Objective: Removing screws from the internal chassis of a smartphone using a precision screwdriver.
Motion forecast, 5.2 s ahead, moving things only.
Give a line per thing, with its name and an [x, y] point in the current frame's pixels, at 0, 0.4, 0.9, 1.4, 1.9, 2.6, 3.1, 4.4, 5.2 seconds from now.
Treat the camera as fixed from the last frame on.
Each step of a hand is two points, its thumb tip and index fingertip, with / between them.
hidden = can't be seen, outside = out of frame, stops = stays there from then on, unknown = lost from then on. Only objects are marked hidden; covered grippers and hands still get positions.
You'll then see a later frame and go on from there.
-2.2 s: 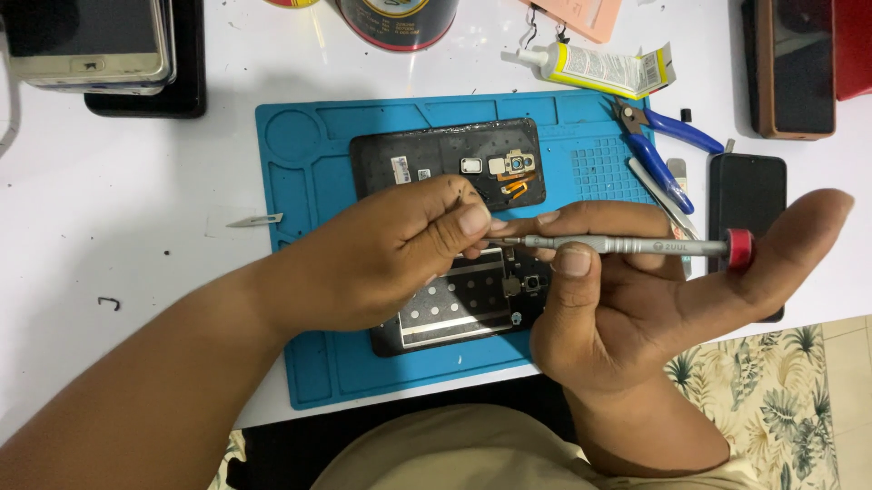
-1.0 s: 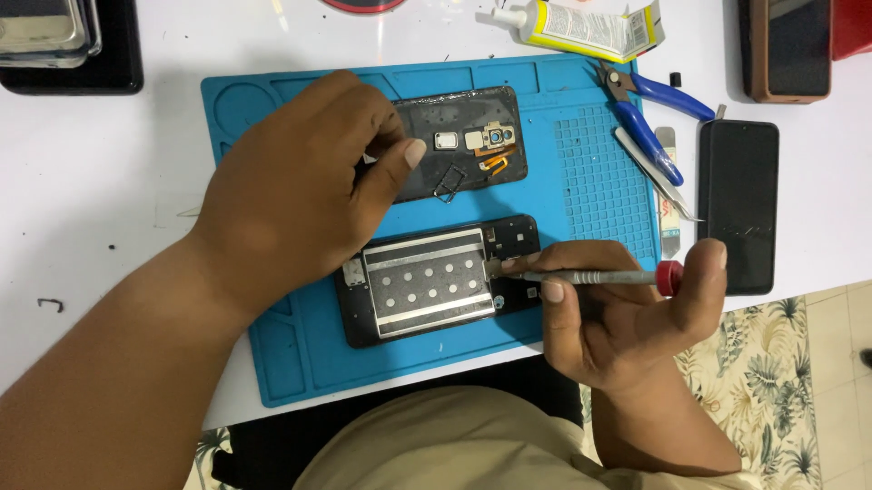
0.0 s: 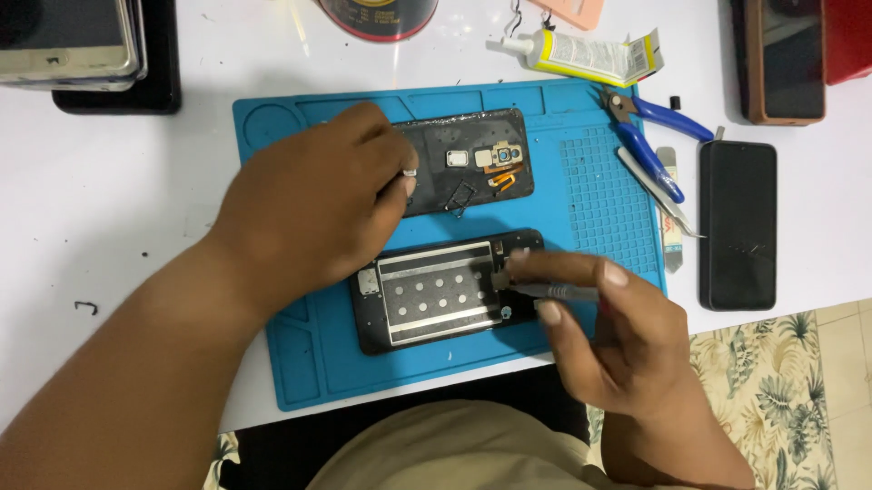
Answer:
silver precision screwdriver with red cap: [559, 291] [566, 290] [565, 298] [558, 298] [662, 273] [636, 288] [641, 296] [626, 275] [656, 236]
left hand: [402, 182]/[398, 175] [405, 189]/[408, 187] [392, 190]/[420, 183] [456, 207]/[465, 196] [488, 245]/[489, 222] [483, 233]/[489, 216] [486, 232]/[489, 217] [483, 224]/[485, 209] [422, 161]/[424, 163]
right hand: [556, 313]/[607, 264] [531, 310]/[596, 274] [542, 313]/[591, 286] [543, 311]/[584, 280] [620, 274]/[812, 235] [619, 279]/[835, 327] [616, 288]/[719, 269] [570, 265]/[645, 227] [614, 230]/[756, 176]

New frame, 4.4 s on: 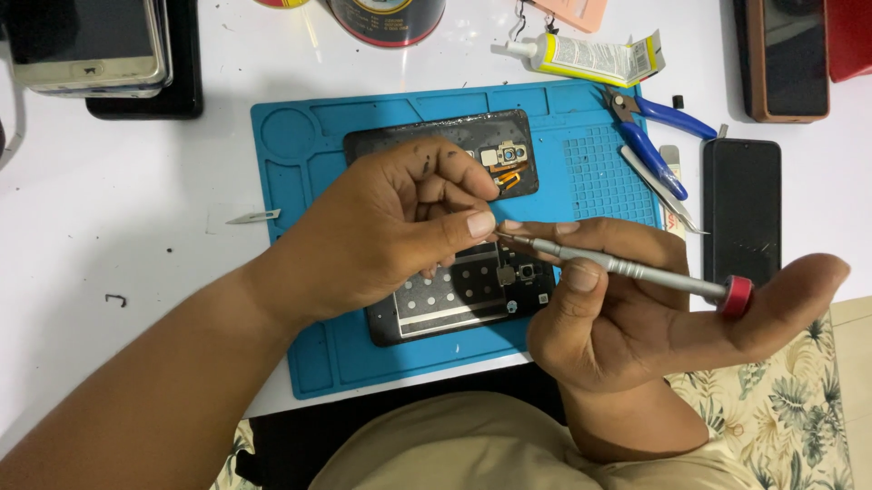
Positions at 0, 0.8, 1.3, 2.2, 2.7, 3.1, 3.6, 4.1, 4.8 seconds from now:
silver precision screwdriver with red cap: [627, 268] [657, 232] [614, 240] [610, 243] [609, 245] [592, 256] stops
left hand: [491, 221]/[493, 207] [433, 162]/[434, 164] [418, 167]/[419, 162] [414, 170]/[415, 162] [415, 171]/[415, 163] [415, 169]/[413, 165] [397, 176]/[405, 172] [398, 200]/[394, 210] [379, 182]/[372, 192]
right hand: [574, 259]/[644, 222] [617, 227]/[749, 173] [588, 248]/[666, 204] [575, 254]/[650, 213] [577, 254]/[652, 214] [552, 265]/[628, 232] [587, 263]/[633, 217] [559, 274]/[603, 242] [573, 265]/[615, 224]

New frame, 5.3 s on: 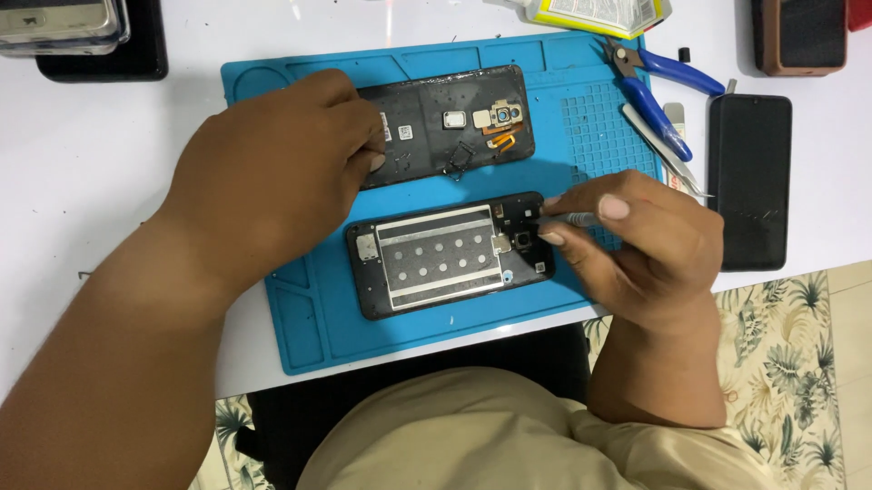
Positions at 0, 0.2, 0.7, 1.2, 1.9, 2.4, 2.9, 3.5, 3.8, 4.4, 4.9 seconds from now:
silver precision screwdriver with red cap: [583, 218] [594, 207] [686, 242] [618, 259] [622, 249] [608, 254] [606, 253] [606, 256] [607, 258] [618, 257] [650, 232]
left hand: [364, 149]/[354, 161] [344, 163]/[358, 159] [461, 167]/[435, 207] [466, 186]/[463, 236] [461, 186]/[451, 212] [469, 183]/[457, 224] [470, 187]/[461, 231] [471, 188]/[462, 234] [471, 190]/[463, 236] [461, 171]/[466, 212] [443, 155]/[431, 156]
right hand: [548, 231]/[604, 200] [567, 222]/[648, 171] [655, 237]/[842, 259] [583, 254]/[741, 272] [604, 269]/[756, 285] [705, 251]/[562, 212] [668, 258]/[589, 231] [726, 256]/[556, 220] [727, 261]/[551, 224] [691, 253]/[570, 218] [619, 234]/[632, 204]

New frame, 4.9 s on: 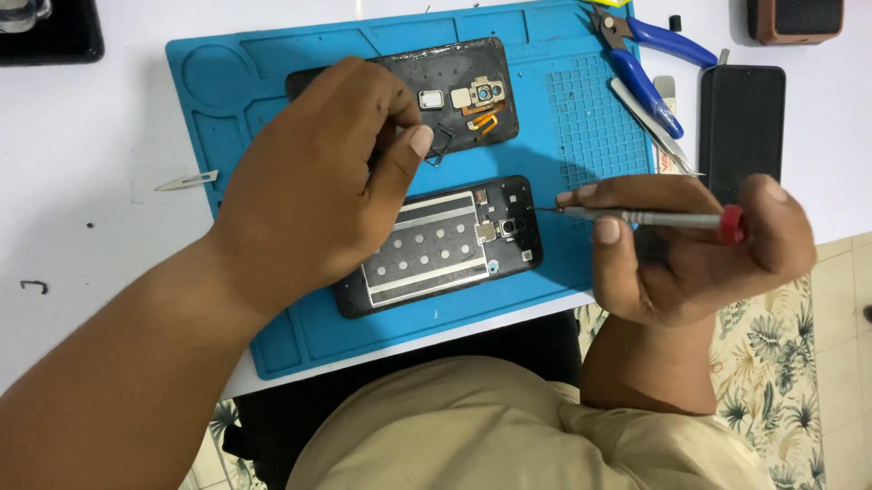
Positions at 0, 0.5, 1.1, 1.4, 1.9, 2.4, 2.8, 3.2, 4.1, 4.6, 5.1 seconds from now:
silver precision screwdriver with red cap: [643, 218] [626, 211] [608, 202] [606, 205] [601, 212] [618, 202] [632, 195] [697, 200] [594, 183] [590, 186] [582, 190]
left hand: [418, 140]/[405, 141] [408, 129]/[400, 128] [361, 103]/[365, 96] [357, 144]/[365, 133] [373, 151]/[376, 149] [359, 155]/[368, 141] [346, 136]/[362, 144] [388, 138]/[388, 125] [443, 192]/[451, 187] [440, 191]/[449, 188] [441, 186]/[441, 195]
right hand: [609, 222]/[623, 189] [595, 216]/[697, 177] [586, 225]/[667, 167] [587, 223]/[658, 173] [569, 230]/[646, 188] [585, 215]/[693, 168] [598, 208]/[739, 149] [611, 223]/[791, 155] [575, 189]/[773, 119] [570, 194]/[758, 122] [519, 224]/[689, 125]

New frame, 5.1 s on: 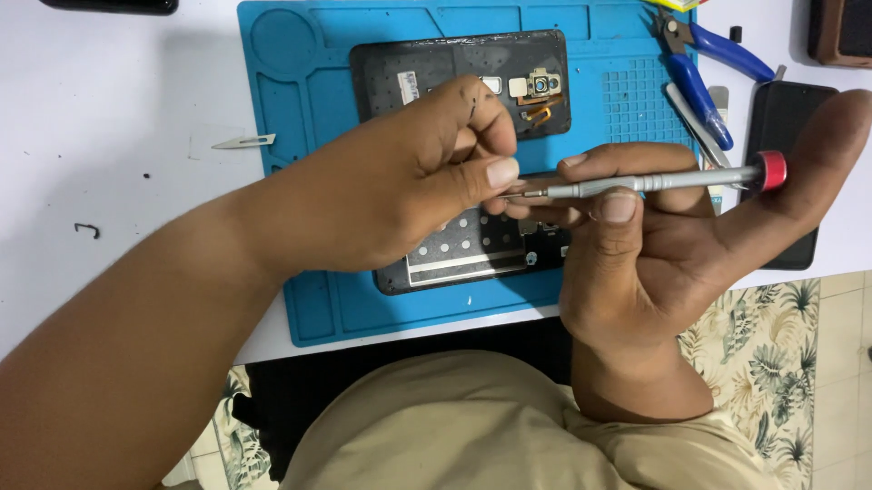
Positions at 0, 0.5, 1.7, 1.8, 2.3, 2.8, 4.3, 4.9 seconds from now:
silver precision screwdriver with red cap: [647, 182] [500, 243] [418, 290] [402, 285] [420, 297] [421, 300] [767, 45] [709, 18]
left hand: [508, 164]/[501, 175] [407, 143]/[391, 155] [346, 204]/[336, 213] [332, 153]/[326, 185] [404, 123]/[400, 109] [408, 132]/[408, 126] [471, 96]/[491, 77] [463, 118]/[486, 98]
right hand: [577, 211]/[769, 125] [485, 259]/[606, 182] [407, 308]/[409, 306] [422, 317]/[397, 302] [391, 313]/[403, 286] [403, 320]/[392, 289] [711, 31]/outside [670, 16]/outside

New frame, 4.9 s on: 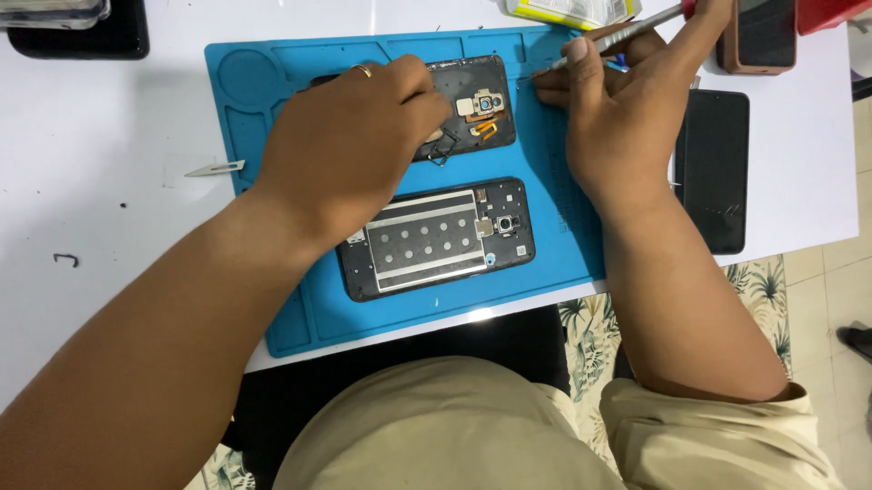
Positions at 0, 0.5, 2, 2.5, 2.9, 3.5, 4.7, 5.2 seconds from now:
silver precision screwdriver with red cap: [616, 38] [619, 51] [612, 218] [588, 240] [572, 235] [577, 226] [657, 225] [591, 222]
small silver rectangular speaker module: hidden hidden [419, 119] [417, 115] [420, 115] hidden hidden [410, 104]
left hand: [417, 134]/[437, 115] [410, 133]/[420, 110] [385, 131]/[399, 102] [378, 112]/[393, 99] [374, 112]/[398, 101] [425, 96]/[439, 122] [451, 135]/[447, 194] [454, 147]/[439, 204]
right hand: [586, 38]/outside [600, 52]/outside [585, 214]/[702, 176] [550, 240]/[629, 233] [559, 245]/[596, 221] [568, 241]/[605, 204] [610, 225]/[844, 205] [555, 205]/[747, 226]

